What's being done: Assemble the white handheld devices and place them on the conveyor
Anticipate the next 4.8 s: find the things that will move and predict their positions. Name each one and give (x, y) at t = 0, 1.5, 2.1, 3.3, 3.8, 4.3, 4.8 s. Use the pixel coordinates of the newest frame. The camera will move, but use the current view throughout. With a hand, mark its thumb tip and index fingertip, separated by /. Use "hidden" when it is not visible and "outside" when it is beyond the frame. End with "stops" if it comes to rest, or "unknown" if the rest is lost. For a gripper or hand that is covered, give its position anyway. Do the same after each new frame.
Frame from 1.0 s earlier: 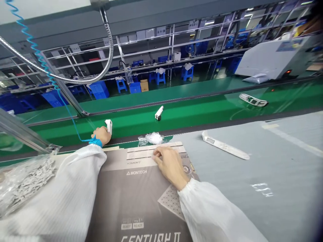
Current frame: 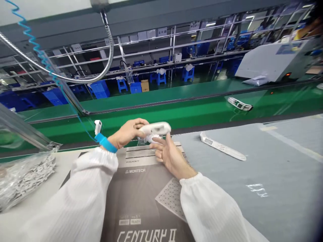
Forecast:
white handheld device: (155, 128) (97, 151) (95, 153) (119, 150) (139, 161) (110, 157) (112, 150)
white plastic front cover: (222, 147) (211, 146) (157, 143) (145, 145) hidden hidden hidden
left hand: (148, 137)/(149, 126) (136, 148)/(135, 145) (127, 140)/(134, 140) (147, 151)/(145, 147) (157, 170)/(157, 164) (151, 156)/(150, 145) (131, 150)/(127, 146)
right hand: (165, 132)/(152, 141) (202, 136)/(196, 133) (166, 129)/(170, 132) (146, 148)/(148, 139) (165, 133)/(161, 148) (148, 143)/(140, 148) (152, 141)/(146, 142)

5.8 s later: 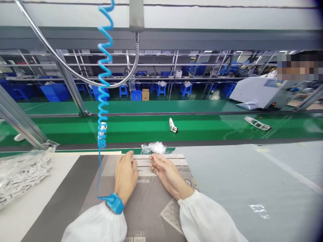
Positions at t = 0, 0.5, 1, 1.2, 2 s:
white handheld device: (173, 126) (173, 126) (173, 126) (150, 127) (123, 174)
left hand: (134, 161)/(134, 153) (135, 161)/(135, 153) (135, 161)/(136, 154) (135, 161)/(136, 153) (150, 165)/(154, 162)
right hand: (154, 157)/(152, 156) (152, 159)/(151, 157) (162, 137)/(163, 137) (159, 131)/(162, 129) (165, 152)/(165, 152)

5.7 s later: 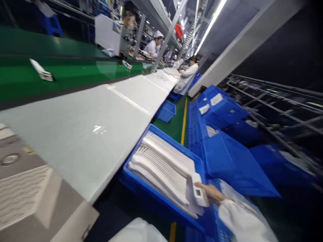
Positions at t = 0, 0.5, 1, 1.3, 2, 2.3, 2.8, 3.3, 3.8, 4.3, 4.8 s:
stack of white plastic covers: hidden hidden (91, 111) (86, 112) (79, 109) (78, 108) (66, 109) (41, 111) outside hidden hidden

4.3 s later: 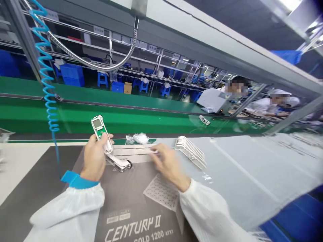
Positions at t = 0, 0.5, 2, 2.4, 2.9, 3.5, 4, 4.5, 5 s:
white handheld device: (102, 134) (124, 142) (147, 133) (164, 139) (162, 137) (104, 127) (43, 113) stops
white handheld device: (119, 162) (119, 162) (119, 162) (119, 162) (119, 162) (119, 162) (125, 151) (138, 151) (126, 146)
white plastic front cover: hidden hidden (141, 144) (151, 153) hidden hidden hidden hidden hidden
left hand: (110, 132)/(108, 135) (135, 140)/(131, 142) (135, 142)/(134, 137) (147, 157)/(145, 146) (145, 150)/(140, 139) (102, 130)/(98, 128) (112, 134)/(113, 136) (136, 156)/(139, 153) (126, 151)/(128, 151)
right hand: (152, 154)/(151, 151) (188, 153)/(189, 158) (148, 144)/(143, 137) (162, 135)/(149, 138) (149, 139)/(140, 140) (143, 143)/(140, 142) (137, 149)/(134, 146) (147, 142)/(143, 141) (141, 149)/(139, 154)

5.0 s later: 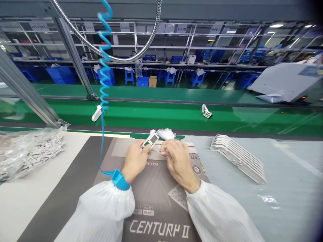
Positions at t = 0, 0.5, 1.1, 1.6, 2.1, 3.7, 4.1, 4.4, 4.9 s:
white handheld device: (149, 142) (144, 138) (151, 134) (160, 141) (177, 155) (116, 109) (104, 115) stops
white handheld device: (206, 111) (206, 111) (206, 111) (206, 111) (206, 111) (206, 111) (175, 102) (194, 104) (167, 148)
white plastic front cover: hidden hidden (178, 142) (168, 141) hidden hidden hidden hidden hidden
left hand: (150, 146)/(152, 146) (149, 140)/(148, 143) (151, 136)/(153, 134) (163, 146)/(161, 139) (177, 166)/(169, 153) (132, 114)/(129, 110) (165, 114)/(162, 112) (161, 115)/(160, 113) (162, 147)/(160, 145)
right hand: (166, 146)/(164, 152) (203, 139)/(197, 138) (187, 129)/(186, 133) (170, 138)/(165, 131) (184, 132)/(176, 144) (171, 136)/(168, 136) (170, 137)/(167, 138) (177, 133)/(168, 137) (163, 143)/(163, 140)

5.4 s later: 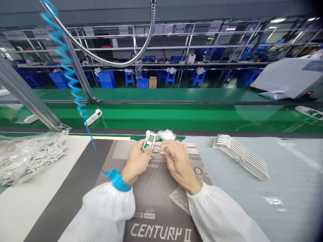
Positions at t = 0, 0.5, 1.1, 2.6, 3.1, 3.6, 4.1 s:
white handheld device: (148, 146) (154, 147) (154, 148) (155, 145) (159, 144) (161, 147) (177, 157)
left hand: (155, 147)/(156, 144) (163, 148)/(161, 135) (163, 148)/(162, 136) (158, 142)/(158, 147) (163, 150)/(160, 142) (163, 153)/(162, 145) (178, 166)/(170, 153)
right hand: (164, 147)/(164, 152) (193, 137)/(194, 135) (234, 151)/(235, 149) (171, 140)/(167, 137) (171, 142)/(162, 138) (167, 150)/(161, 142) (183, 140)/(175, 144)

